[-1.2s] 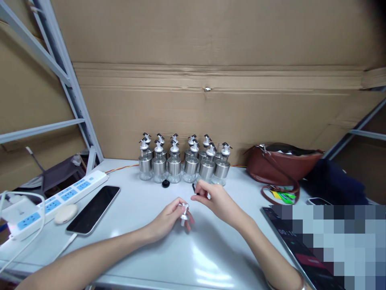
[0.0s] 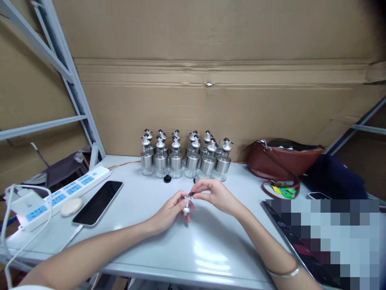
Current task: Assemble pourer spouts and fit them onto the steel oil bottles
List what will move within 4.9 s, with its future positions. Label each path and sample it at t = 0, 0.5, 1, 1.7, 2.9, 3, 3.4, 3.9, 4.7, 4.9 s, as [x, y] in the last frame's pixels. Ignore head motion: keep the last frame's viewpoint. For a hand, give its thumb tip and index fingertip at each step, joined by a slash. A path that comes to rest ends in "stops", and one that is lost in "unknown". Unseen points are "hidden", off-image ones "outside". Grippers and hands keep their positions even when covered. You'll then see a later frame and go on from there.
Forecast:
silver pourer spout body: [187, 205] [186, 207] [187, 209] [186, 196] [188, 187] [187, 188] [193, 188] [190, 187] [189, 188] hidden
black rubber spout stopper: [167, 179] [167, 179] [167, 179] [168, 178] [179, 187] [179, 189] [184, 189] stops
small black spout tip cap: [191, 195] [191, 198] hidden hidden [199, 188] [197, 189] [203, 189] hidden hidden hidden
left hand: [190, 198]/[190, 204] [191, 199]/[190, 205] [193, 205]/[192, 209] [171, 181]/[172, 175] [176, 186]/[177, 187] [178, 187]/[178, 188] [182, 190]/[179, 190] [181, 190]/[183, 189] [185, 197]/[187, 184] [184, 194]/[181, 186]
right hand: [191, 196]/[192, 195] [191, 199]/[191, 201] [193, 205]/[183, 201] [195, 196]/[188, 194] [198, 193]/[192, 186] [196, 193]/[191, 188] [193, 190]/[198, 187] [192, 189]/[194, 188] [191, 185]/[184, 184] [186, 195]/[180, 181]

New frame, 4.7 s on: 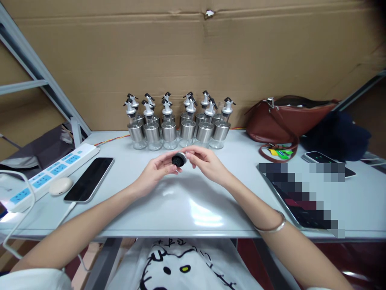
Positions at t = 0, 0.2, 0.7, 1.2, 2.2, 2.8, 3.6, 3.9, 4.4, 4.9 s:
silver pourer spout body: [183, 157] hidden hidden hidden hidden hidden [176, 159] [178, 160] [181, 169] [183, 168]
black rubber spout stopper: [178, 160] [177, 158] [179, 162] [180, 165] [179, 168] [179, 169] [176, 166] [178, 166] [182, 176] [183, 177]
black spout lever: [190, 151] [190, 151] [190, 151] [190, 151] [190, 151] [190, 151] [190, 151] [190, 151] [189, 161] [188, 154]
small black spout tip cap: hidden hidden hidden hidden hidden hidden [172, 151] [175, 154] [177, 161] [180, 161]
left hand: [178, 167]/[181, 153] [177, 164]/[174, 156] [180, 168]/[175, 161] [182, 172]/[176, 165] [183, 176]/[175, 168] [183, 176]/[173, 170] [179, 170]/[179, 161] [180, 171]/[181, 163] [183, 178]/[177, 163] [184, 177]/[176, 154]
right hand: [185, 154]/[178, 154] [180, 165]/[174, 152] [180, 169]/[175, 159] [181, 173]/[181, 165] [184, 178]/[185, 169] [184, 177]/[187, 171] [186, 165]/[183, 166] [196, 164]/[188, 162] [196, 165]/[191, 168] [194, 158]/[192, 160]

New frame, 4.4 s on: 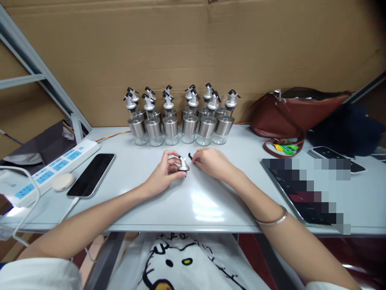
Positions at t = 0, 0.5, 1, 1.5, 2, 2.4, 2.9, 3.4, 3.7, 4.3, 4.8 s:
silver pourer spout body: [183, 164] [184, 164] [182, 160] [181, 159] [180, 157] [180, 160] [179, 159] [178, 159] [178, 157] [179, 161] [180, 166]
black spout lever: [191, 156] [190, 150] [183, 151] [183, 152] [182, 150] [183, 154] [182, 154] [180, 155] [182, 153] [183, 152] [180, 153]
left hand: [185, 174]/[179, 159] [186, 173]/[178, 150] [183, 168]/[175, 145] [182, 168]/[179, 148] [181, 165]/[179, 146] [181, 167]/[180, 150] [180, 167]/[178, 151] [182, 166]/[177, 153] [182, 165]/[176, 151] [178, 154]/[176, 153] [182, 160]/[174, 156]
right hand: [198, 161]/[193, 163] [196, 154]/[194, 156] [188, 155]/[188, 158] [186, 157]/[187, 157] [182, 160]/[183, 155] [182, 168]/[187, 163] [182, 167]/[186, 164] [184, 165]/[186, 168] [185, 159]/[186, 162] [189, 152]/[180, 153] [185, 156]/[179, 154]

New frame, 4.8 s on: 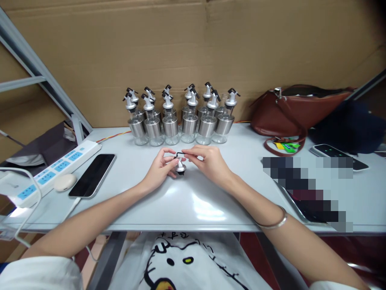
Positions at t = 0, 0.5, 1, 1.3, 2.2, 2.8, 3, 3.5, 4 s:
black rubber spout stopper: [181, 172] [182, 173] [182, 174] [182, 176] [177, 174] [174, 169] hidden hidden hidden
black spout lever: [180, 153] [179, 156] [179, 159] stops
right hand: [186, 156]/[179, 154] [183, 159]/[178, 158] [183, 162]/[182, 164] [182, 164]/[186, 168] [184, 167]/[179, 168] [183, 164]/[180, 167] [183, 164]/[186, 172] [184, 166]/[190, 174] [184, 166]/[192, 173]

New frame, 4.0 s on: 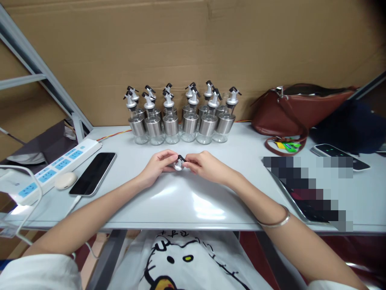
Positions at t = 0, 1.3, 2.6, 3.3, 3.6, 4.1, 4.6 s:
silver pourer spout body: [179, 164] [182, 160] [178, 158] [164, 142] [171, 126] [194, 126] [193, 129]
black rubber spout stopper: hidden [184, 168] [181, 166] [168, 147] [175, 134] [194, 137] [192, 141]
black spout lever: [182, 158] [180, 153] [175, 150] [171, 130] [168, 117] [194, 114] [195, 117]
steel and glass oil bottle: hidden hidden [236, 106] [196, 153] [191, 157] [190, 165] [190, 170]
left hand: [180, 156]/[178, 159] [184, 167]/[183, 150] [182, 158]/[178, 152] [163, 146]/[163, 136] [172, 134]/[169, 128] [191, 134]/[192, 131] [199, 175]/[196, 131]
right hand: [185, 165]/[192, 172] [186, 157]/[188, 165] [244, 77]/[242, 76] [198, 132]/[197, 125] [190, 142]/[189, 133] [194, 150]/[197, 125] [190, 157]/[195, 133]

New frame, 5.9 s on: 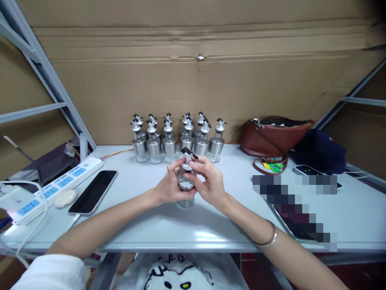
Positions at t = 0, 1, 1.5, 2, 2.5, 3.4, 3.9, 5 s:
silver pourer spout body: [188, 162] [243, 135] [231, 122] [215, 120] stops
black spout lever: [189, 153] [246, 129] [233, 117] [216, 115] stops
steel and glass oil bottle: [185, 188] [233, 156] [226, 141] [212, 134] stops
left hand: [196, 191]/[184, 161] [196, 196]/[202, 181] [195, 196]/[200, 185] [199, 172]/[205, 157] [198, 170]/[201, 153] unknown
right hand: [188, 173]/[185, 168] [237, 148]/[241, 137] [238, 121]/[224, 128] [225, 127]/[211, 130] [207, 152]/[211, 132] [234, 127]/[216, 131] [223, 131]/[210, 135] [201, 140]/[218, 116]

